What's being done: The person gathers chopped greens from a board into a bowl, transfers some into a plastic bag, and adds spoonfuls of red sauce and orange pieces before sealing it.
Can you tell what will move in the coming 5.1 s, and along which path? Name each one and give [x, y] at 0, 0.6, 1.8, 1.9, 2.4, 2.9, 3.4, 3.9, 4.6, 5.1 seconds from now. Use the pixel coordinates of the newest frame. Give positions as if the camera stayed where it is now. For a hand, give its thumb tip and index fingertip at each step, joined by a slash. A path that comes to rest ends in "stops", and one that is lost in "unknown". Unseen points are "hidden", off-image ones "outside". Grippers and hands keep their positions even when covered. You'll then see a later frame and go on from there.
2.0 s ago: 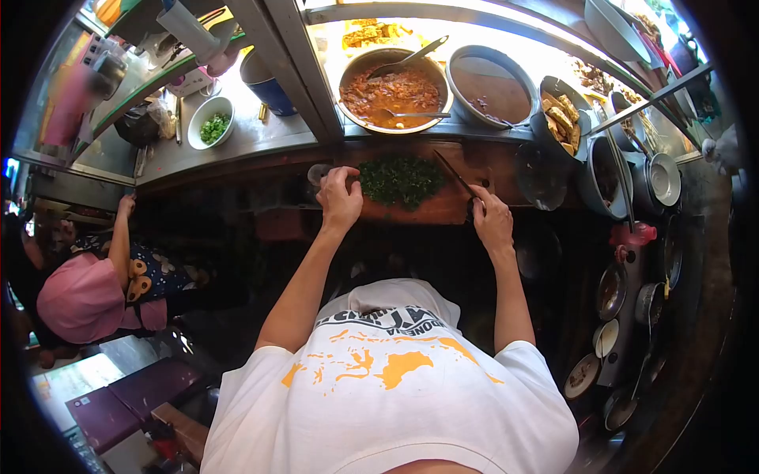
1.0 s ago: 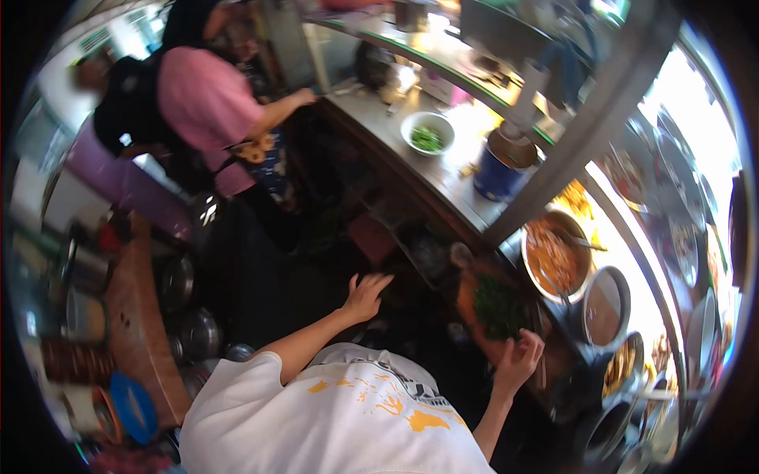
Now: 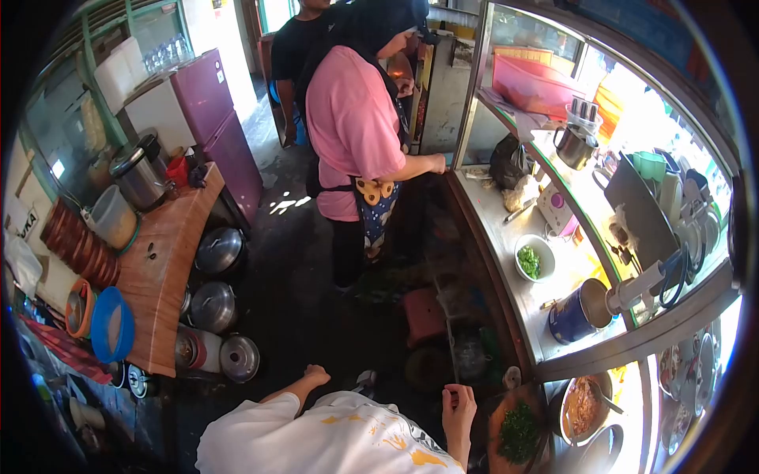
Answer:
white bowl: [534, 258] [534, 258] [534, 258] [534, 258] [534, 258] [535, 258] [501, 335] [494, 371] [496, 382] [495, 386]
left hand: [328, 378]/[322, 374] [311, 361]/[301, 356] [293, 354]/[291, 346] [292, 356]/[291, 346] [397, 296]/[399, 295] [520, 262]/[521, 251] [480, 326]/[489, 317] [475, 366]/[488, 345] [476, 373]/[489, 354] [474, 376]/[488, 357]
right hand: [447, 391]/[448, 389] [417, 356]/[419, 353] [409, 357]/[411, 364] [408, 363]/[410, 368] [424, 365]/[426, 365] [499, 441]/[502, 439] [530, 364]/[532, 356] [505, 365]/[506, 361] [521, 380]/[514, 377] [520, 390]/[515, 387]

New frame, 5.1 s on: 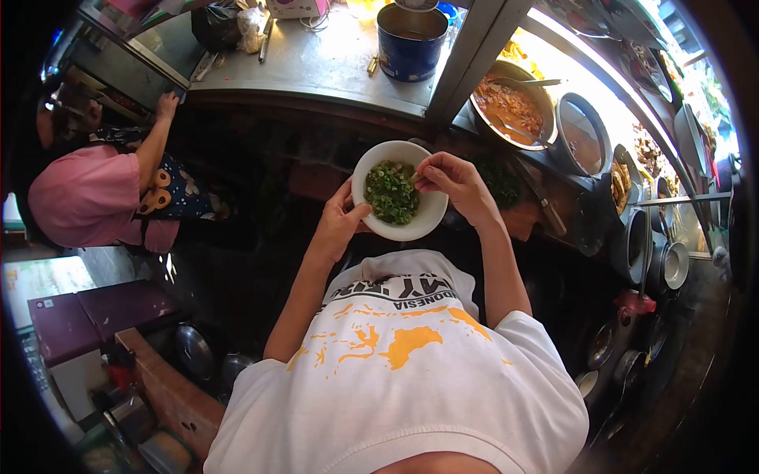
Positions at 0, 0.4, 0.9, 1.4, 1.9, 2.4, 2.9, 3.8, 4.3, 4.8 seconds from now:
white bowl: [400, 191] [409, 191] [430, 202] [425, 204] [430, 198] [436, 202] [432, 203] [435, 203] stops
left hand: [371, 206]/[364, 175] [378, 207]/[373, 176] [400, 215]/[396, 182] [397, 218]/[393, 185] [399, 213]/[393, 180] [407, 216]/[402, 180] [404, 218]/[401, 182] [404, 217]/[401, 185] stops
right hand: [426, 168]/[419, 171] [510, 251]/[508, 241] [398, 208]/[398, 199] [427, 195]/[423, 192] [506, 247]/[506, 239] [430, 205]/[429, 197] [431, 208]/[433, 202] [455, 208]/[452, 199] [467, 208]/[464, 199] [478, 208]/[474, 200]

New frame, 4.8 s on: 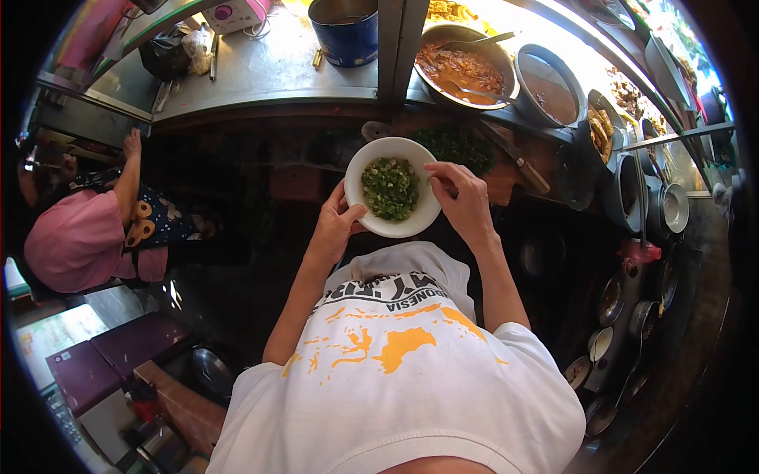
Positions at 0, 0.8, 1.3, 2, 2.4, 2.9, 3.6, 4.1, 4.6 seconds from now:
white bowl: [393, 187] [398, 189] [400, 190] [398, 198] [399, 204] [387, 188] [397, 160] [417, 159] [410, 169]
pile of chopped dark greens: [454, 149] [454, 149] [454, 149] [454, 149] [454, 149] [454, 149] [460, 145] [439, 146] [412, 170]
left hand: [364, 208]/[358, 175] [369, 209]/[362, 176] [373, 210]/[365, 179] [371, 219]/[364, 188] [370, 225]/[365, 196] [363, 212]/[355, 186] [374, 183]/[366, 158] [394, 179]/[387, 154] [385, 189]/[381, 162]
right hand: [437, 179]/[430, 172] [433, 185]/[423, 169] [403, 202]/[396, 176] [413, 198]/[407, 192] [403, 219]/[394, 215] [478, 165]/[491, 141] [459, 150]/[461, 129] [435, 163]/[421, 134] [422, 166]/[413, 157]

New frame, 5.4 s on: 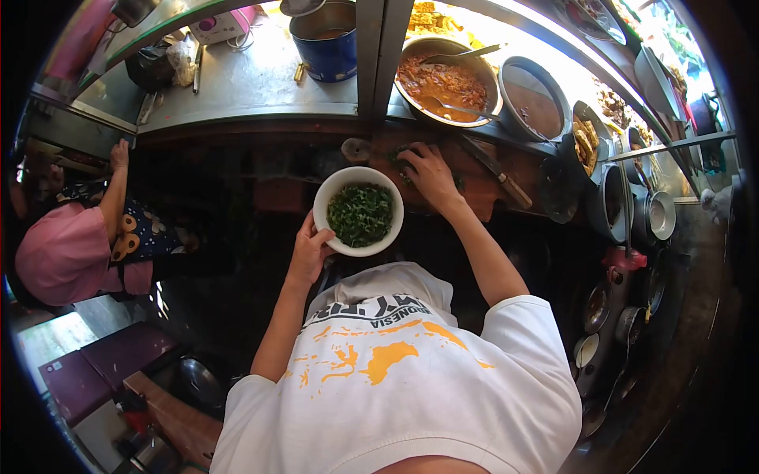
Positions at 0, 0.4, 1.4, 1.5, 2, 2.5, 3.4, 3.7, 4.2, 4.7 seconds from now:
white bowl: [358, 211] [380, 199] [388, 239] [388, 245] [385, 238] [388, 232] [388, 232] [385, 230] [378, 226] [377, 226]
pile of chopped dark greens: [361, 214] [381, 202] [389, 241] [388, 247] [386, 239] [388, 232] [388, 231] [384, 228] [376, 226] [377, 226]
left hand: [333, 233]/[328, 206] [354, 218]/[350, 192] [358, 254]/[360, 224] [358, 258]/[363, 230] [359, 249]/[362, 225] [362, 241]/[362, 215] [362, 242]/[363, 216] [359, 241]/[358, 214] [352, 239]/[352, 213] [352, 238]/[353, 213]
right hand: [407, 172]/[402, 155] [404, 176]/[397, 160] [421, 172]/[415, 164] [433, 153]/[428, 144] [415, 184]/[406, 176] [463, 183]/[445, 158] [456, 167]/[449, 153] [419, 196]/[399, 185] [401, 199]/[381, 191] [411, 203]/[392, 191]

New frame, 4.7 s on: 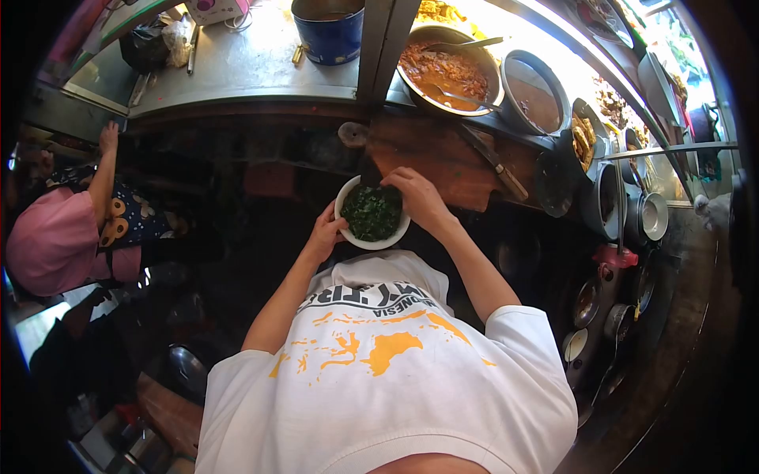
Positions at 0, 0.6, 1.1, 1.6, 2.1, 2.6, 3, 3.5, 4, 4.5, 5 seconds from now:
white bowl: [372, 212] [371, 213] [369, 214] [369, 215] [369, 218] [337, 227] [363, 169] [419, 149] stops
pile of chopped dark greens: [372, 212] [370, 213] [368, 214] [369, 214] [369, 216] [338, 227] [365, 167] [410, 144] [417, 148] stops
left hand: [347, 224]/[347, 198] [346, 225]/[348, 200] [343, 228]/[343, 202] [343, 228]/[344, 201] [344, 228]/[345, 201] [312, 246]/[311, 219] [344, 193]/[334, 161] [400, 170]/[389, 138] [404, 170]/[394, 137] [404, 174]/[395, 140] [403, 176]/[394, 143]
right hand: [408, 190]/[390, 177] [407, 203]/[396, 184] [437, 161]/[426, 144] [421, 166]/[408, 142] [456, 168]/[448, 148] [369, 215]/[361, 207] [397, 190]/[402, 144] [416, 173]/[429, 133] [446, 160]/[439, 127] [433, 147]/[424, 128] [448, 155]/[449, 136]

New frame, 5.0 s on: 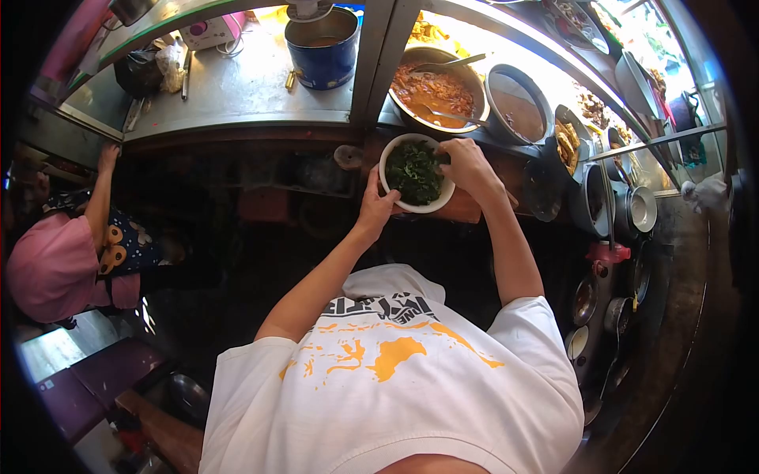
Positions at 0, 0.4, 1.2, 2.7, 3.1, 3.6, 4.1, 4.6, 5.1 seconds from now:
pile of chopped dark greens: [414, 172] [408, 168] [415, 175] [417, 177] [416, 179] [414, 178] [428, 184] stops
left hand: [400, 194]/[389, 163] [400, 194]/[390, 163] [404, 198]/[392, 165] [403, 196]/[392, 166] [402, 198]/[393, 168] [386, 195]/[372, 165] [427, 186]/[447, 148] [407, 171]/[413, 157] [420, 166]/[418, 157]
right hand: [442, 172]/[441, 154] [425, 195]/[429, 168] [442, 179]/[428, 152] [441, 173]/[430, 152] [431, 167]/[428, 157] [432, 171]/[428, 158] [427, 172]/[434, 162] [437, 162]/[436, 152] [435, 167]/[436, 155]

